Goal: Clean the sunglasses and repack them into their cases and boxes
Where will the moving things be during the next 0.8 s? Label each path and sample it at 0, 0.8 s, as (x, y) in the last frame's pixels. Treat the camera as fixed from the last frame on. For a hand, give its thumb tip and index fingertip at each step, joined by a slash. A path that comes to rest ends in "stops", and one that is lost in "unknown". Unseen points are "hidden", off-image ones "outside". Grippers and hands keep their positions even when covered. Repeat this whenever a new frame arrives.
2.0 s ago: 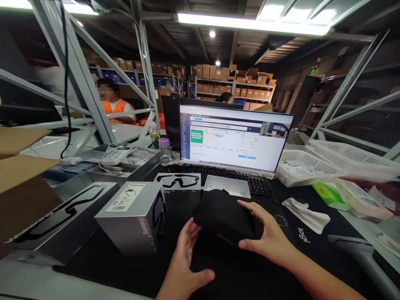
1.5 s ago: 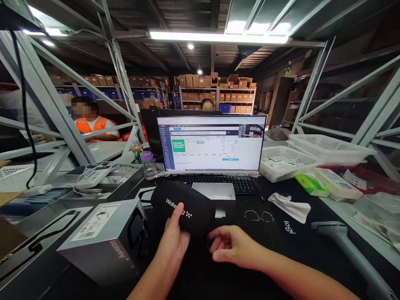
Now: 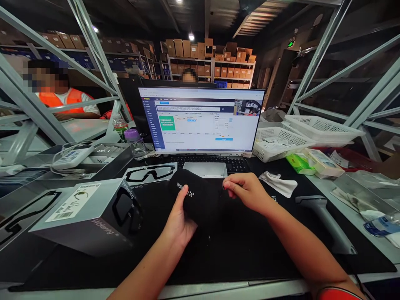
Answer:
left hand: (188, 186)/(201, 186) (198, 196)/(201, 194)
right hand: (223, 182)/(227, 196) (211, 164)/(213, 173)

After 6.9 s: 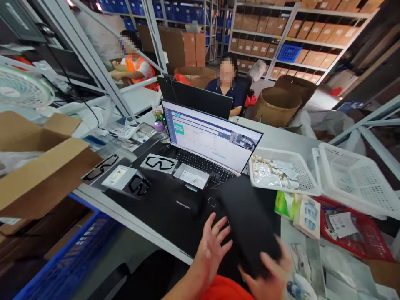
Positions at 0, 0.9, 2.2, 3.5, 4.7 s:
black zippered sunglasses case: (188, 201) hidden (173, 217) hidden hidden
black zippered sunglasses case: (249, 223) (149, 175) hidden (122, 174) (145, 175)
left hand: (203, 250)/(216, 216) (171, 199)/(163, 185) (157, 232)/(157, 237) (161, 207)/(161, 186) (154, 174)/(166, 174)
right hand: (241, 254)/(241, 242) (177, 210)/(176, 221) (185, 228)/(185, 218) (164, 189)/(157, 179) unknown

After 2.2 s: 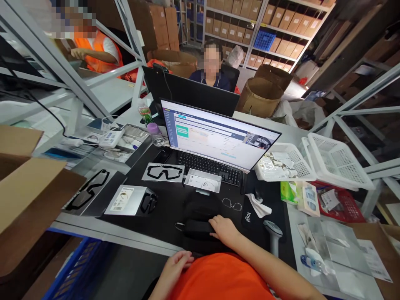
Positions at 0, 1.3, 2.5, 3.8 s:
black zippered sunglasses case: hidden (176, 211) (184, 200) (205, 203)
sunglasses in a plastic bag: hidden hidden (187, 197) (220, 204)
left hand: (193, 251)/(189, 255) (192, 225)/(182, 200) (174, 189)/(186, 186) (200, 223)/(207, 204)
right hand: (212, 237)/(210, 226) (204, 209)/(194, 199) unknown

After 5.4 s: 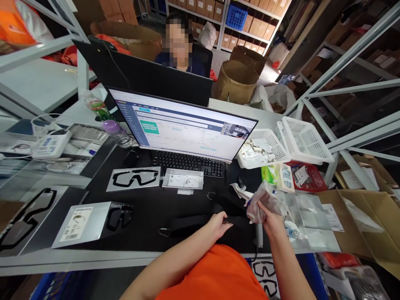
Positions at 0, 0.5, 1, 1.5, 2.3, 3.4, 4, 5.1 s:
black zippered sunglasses case: (186, 226) (190, 229) (185, 234) (183, 233) (185, 234) (189, 229) (179, 232) (179, 238)
sunglasses in a plastic bag: (265, 203) (231, 200) (185, 230) (181, 237) (187, 233) hidden hidden hidden
right hand: (257, 201)/(263, 195) (225, 199)/(225, 193) (192, 232)/(189, 224) (188, 245)/(182, 231) (203, 247)/(193, 241) (199, 246)/(200, 206) (190, 240)/(180, 212) (183, 222)/(177, 215)

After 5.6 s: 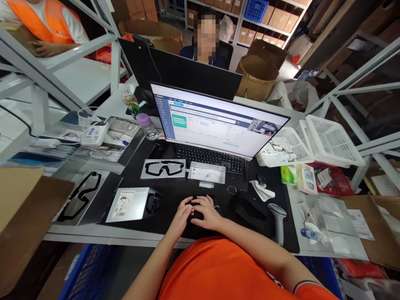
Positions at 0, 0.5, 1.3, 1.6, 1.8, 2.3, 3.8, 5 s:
black zippered sunglasses case: (199, 213) (199, 215) (205, 219) (219, 228) (223, 224) (231, 202) (200, 216) (197, 213)
silver box sleeve with sunglasses picture: (133, 204) (133, 204) (133, 204) (133, 204) (133, 204) (133, 204) (133, 204) (148, 214)
silver inner box tray: (207, 172) (207, 172) (207, 172) (207, 172) (207, 172) (207, 172) (200, 214) (199, 212)
left hand: (189, 206)/(192, 216) (193, 213)/(194, 207) (201, 237)/(201, 206) (204, 246)/(214, 212) (207, 235)/(218, 207) (210, 199)/(210, 181) (189, 230)/(184, 220) (125, 224)/(135, 219)
right hand: (193, 220)/(189, 214) (207, 209)/(202, 208) (222, 220)/(212, 217) (225, 192)/(221, 199) (235, 197)/(231, 194) (245, 211)/(250, 191) (215, 210)/(218, 212) (212, 227)/(206, 197)

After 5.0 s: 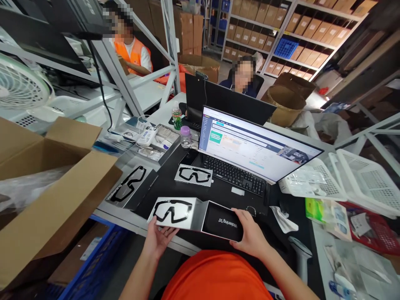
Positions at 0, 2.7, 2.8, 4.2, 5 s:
silver box sleeve with sunglasses picture: (175, 213) hidden (184, 218) (223, 221) (207, 221)
right hand: (236, 241)/(232, 209) (264, 247)/(262, 235) (264, 250)/(260, 238) (245, 225)/(233, 226) (231, 225)/(233, 232)

